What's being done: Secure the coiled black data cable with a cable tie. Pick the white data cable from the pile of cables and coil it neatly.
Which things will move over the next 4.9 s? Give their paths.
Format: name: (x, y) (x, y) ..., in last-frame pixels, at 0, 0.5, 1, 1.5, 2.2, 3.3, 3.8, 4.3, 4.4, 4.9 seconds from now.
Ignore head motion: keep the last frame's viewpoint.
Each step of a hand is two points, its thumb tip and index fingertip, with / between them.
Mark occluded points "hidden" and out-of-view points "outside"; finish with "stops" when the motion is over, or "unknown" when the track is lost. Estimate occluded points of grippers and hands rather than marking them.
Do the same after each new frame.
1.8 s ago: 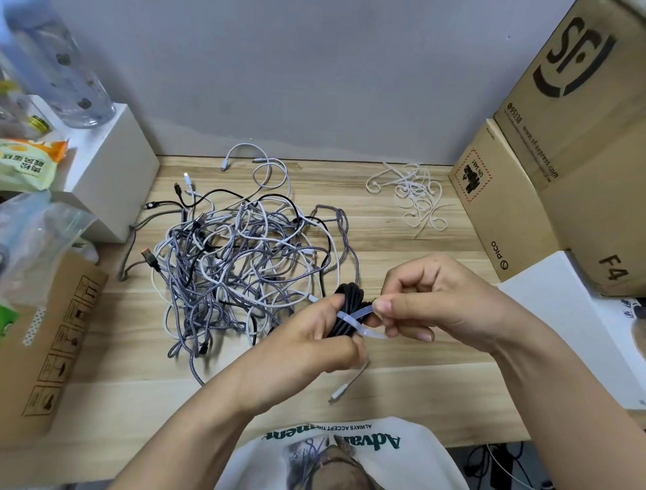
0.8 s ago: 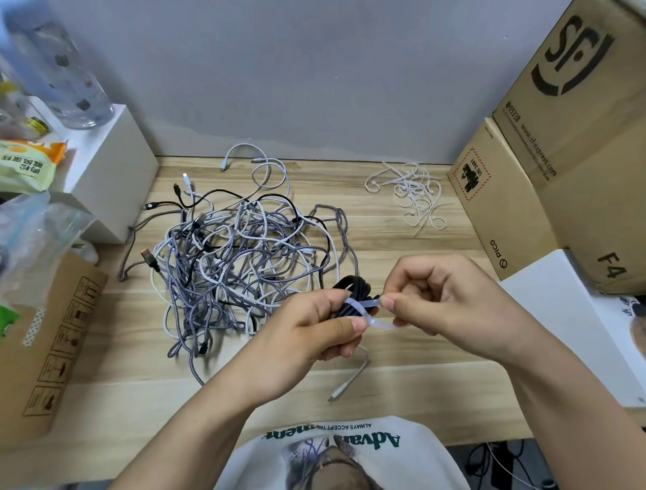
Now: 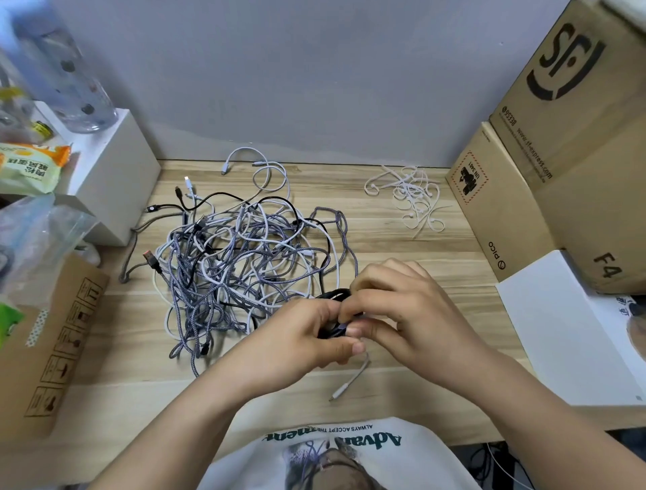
coiled black data cable: (335, 311) (331, 310) (339, 340) (394, 311) (444, 298) (439, 301) stops
pale cable tie: (340, 328) (359, 315) (374, 304) (386, 295) (434, 289) stops
white data cable: (337, 271) (337, 271) (337, 271) (337, 271) (337, 271) (330, 288) (339, 242) (336, 232) (336, 239) (373, 235)
left hand: (367, 346)/(355, 344) (368, 350)/(352, 350) (353, 345)/(365, 351) (393, 315)/(369, 287) (433, 309)/(439, 304) (316, 299)/(328, 297) (301, 221)/(325, 233) (324, 261)/(334, 253) (308, 249)/(318, 245) (285, 218)/(302, 227)
right hand: (340, 320)/(338, 316) (338, 309)/(343, 317) (295, 305)/(296, 297) (391, 314)/(383, 295) (439, 295)/(439, 286) (304, 328)/(316, 345) (339, 292)/(335, 306) (344, 233)/(322, 240) (356, 232)/(339, 240) (373, 231)/(364, 245)

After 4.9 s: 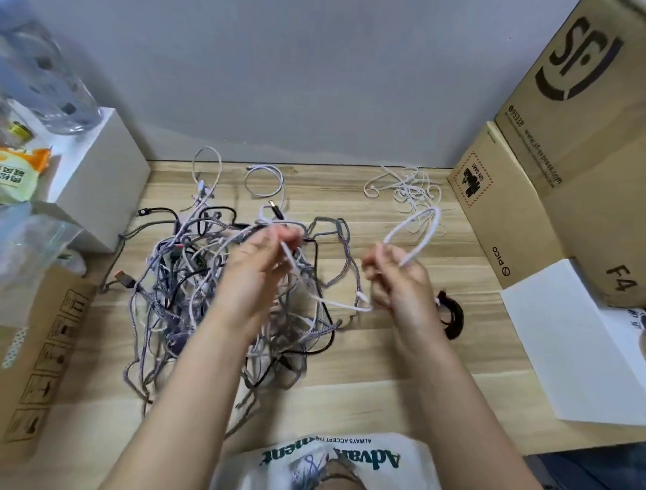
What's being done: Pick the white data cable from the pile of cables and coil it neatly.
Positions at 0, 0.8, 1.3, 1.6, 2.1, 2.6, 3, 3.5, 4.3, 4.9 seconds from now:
white data cable: (378, 273) (337, 270) (345, 276) (314, 273) (317, 273) (317, 275) (332, 281) (335, 301) (370, 283) (321, 306)
left hand: (280, 230)/(298, 242) (263, 222)/(267, 224) (282, 240)/(292, 252) (290, 269)/(298, 285) (299, 262)/(294, 288) (291, 255)/(301, 281) (279, 254)/(284, 270) (322, 301)/(330, 323) (276, 229)/(283, 236) (322, 308)/(332, 286)
right hand: (375, 244)/(365, 259) (298, 283)/(340, 318) (331, 275)/(323, 281) (296, 280)/(280, 261) (291, 285)/(309, 275) (291, 281)/(311, 282) (303, 280)/(322, 258) (299, 283)/(302, 292) (360, 267)/(363, 290) (301, 283)/(302, 306)

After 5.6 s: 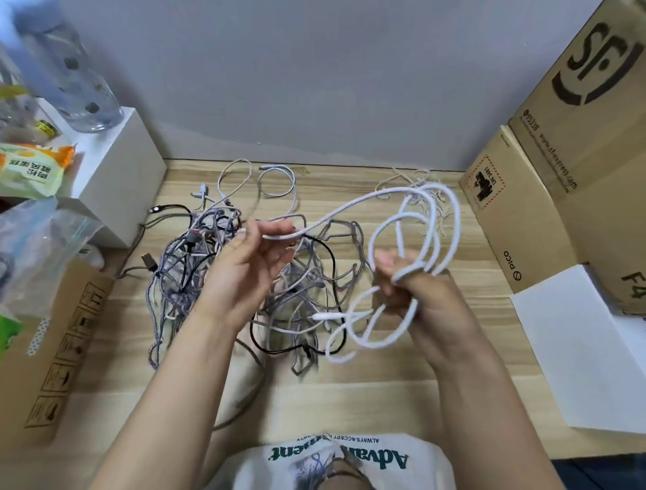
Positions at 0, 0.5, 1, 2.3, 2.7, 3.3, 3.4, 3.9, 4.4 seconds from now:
white data cable: (402, 268) (359, 275) (426, 268) (365, 283) (410, 289) (426, 312) (436, 322) (375, 349) (340, 296)
tangled pile of cables: (232, 278) (232, 278) (232, 278) (232, 278) (232, 278) (232, 278) (232, 278) (232, 278) (238, 223)
left hand: (258, 208)/(282, 229) (343, 268)/(367, 257) (216, 223)/(226, 213) (337, 225)/(374, 228) (290, 227)/(296, 233) (327, 290)/(320, 298) (348, 335)/(331, 328) (290, 333)/(294, 342) (258, 263)/(259, 269)
right hand: (359, 270)/(387, 283) (335, 254)/(340, 272) (385, 251)/(414, 280) unknown

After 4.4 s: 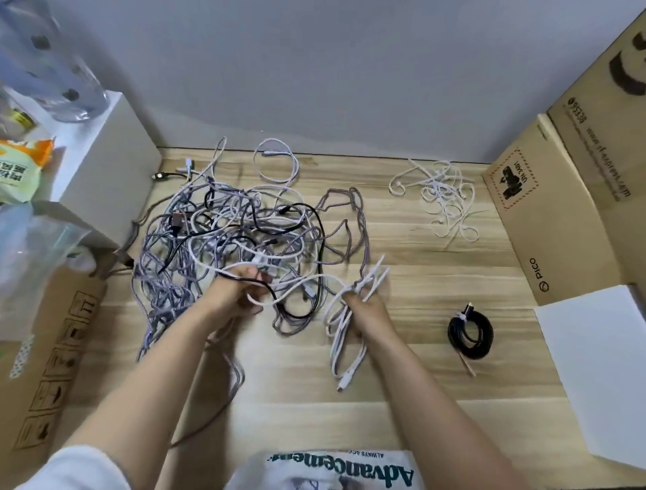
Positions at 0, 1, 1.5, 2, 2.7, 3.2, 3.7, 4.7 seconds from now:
white data cable: (348, 308) (363, 388) (363, 395) (368, 411) (356, 361) (352, 408) (347, 394) (325, 391)
tangled pile of cables: (232, 248) (223, 286) stops
left hand: (260, 270)/(261, 280) (354, 335)/(336, 290) (308, 313)/(308, 310) (343, 364)/(357, 379) (324, 307)/(325, 268) (340, 372)/(361, 414) (315, 269)/(353, 251) (307, 281)/(345, 254)
right hand: (337, 290)/(341, 290) (346, 388)/(331, 349) (343, 367)/(347, 365) (353, 349)/(359, 381) (293, 395)/(309, 430) (331, 366)/(358, 381) (310, 362)/(307, 386) (322, 374)/(326, 408)

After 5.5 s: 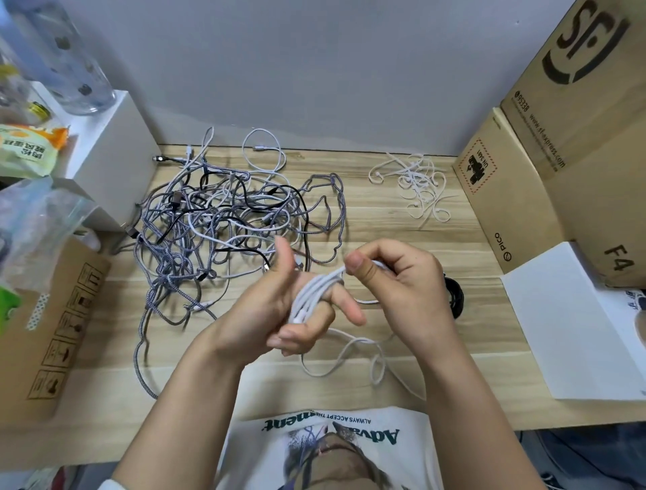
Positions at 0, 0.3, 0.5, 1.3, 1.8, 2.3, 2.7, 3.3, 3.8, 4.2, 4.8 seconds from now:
white data cable: (315, 293) (307, 253) (291, 252) (307, 299) (275, 247) (329, 304) (322, 273) (340, 263) (333, 252) (331, 276) (310, 255)
left hand: (306, 229)/(377, 315) (293, 201)/(329, 184) (299, 224)/(313, 208) (326, 263)/(334, 320) (269, 210)/(280, 194) (348, 276)/(337, 344) (326, 259)/(310, 298) (306, 230)/(295, 267) (304, 235)/(322, 260) (347, 291)/(354, 282) (343, 280)/(321, 279)
right hand: (338, 252)/(345, 272) (314, 277)/(313, 302) (303, 288)/(308, 313) (317, 273)/(332, 291) (296, 312)/(312, 333) (322, 300)/(336, 305) (341, 276)/(342, 260) (375, 253)/(387, 234) (353, 255)/(345, 253) (346, 258)/(351, 260) (366, 249)/(364, 254)

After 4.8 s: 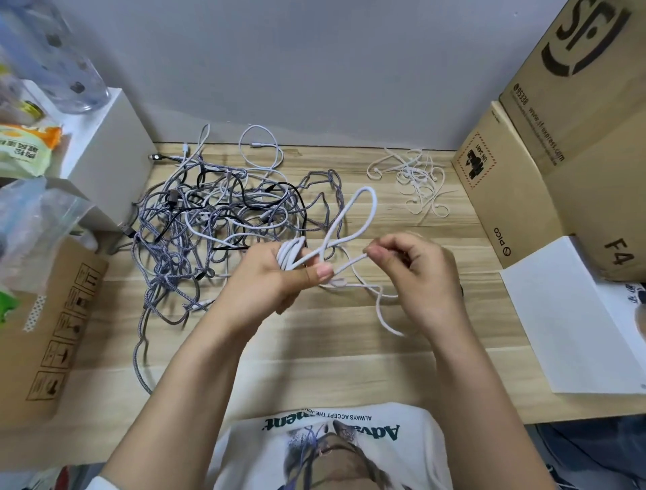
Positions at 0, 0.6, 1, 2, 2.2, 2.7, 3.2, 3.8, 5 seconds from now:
white data cable: (308, 253) (296, 235) (290, 229) (207, 231) (205, 231) (282, 247) (272, 246) (256, 224) (310, 252)
left hand: (341, 277)/(319, 277) (324, 244)/(320, 256) (317, 226)/(310, 244) (218, 220)/(221, 239) (219, 219)/(216, 243) (301, 251)/(292, 268) (294, 246)/(277, 265) (281, 221)/(262, 243) (342, 269)/(342, 266)
right hand: (364, 246)/(362, 251) (304, 292)/(313, 278) (306, 266)/(304, 281) (343, 286)/(362, 292) (350, 294)/(368, 303) (425, 233)/(411, 246) (300, 299)/(300, 292) (376, 301)/(355, 290) (316, 253)/(314, 250)

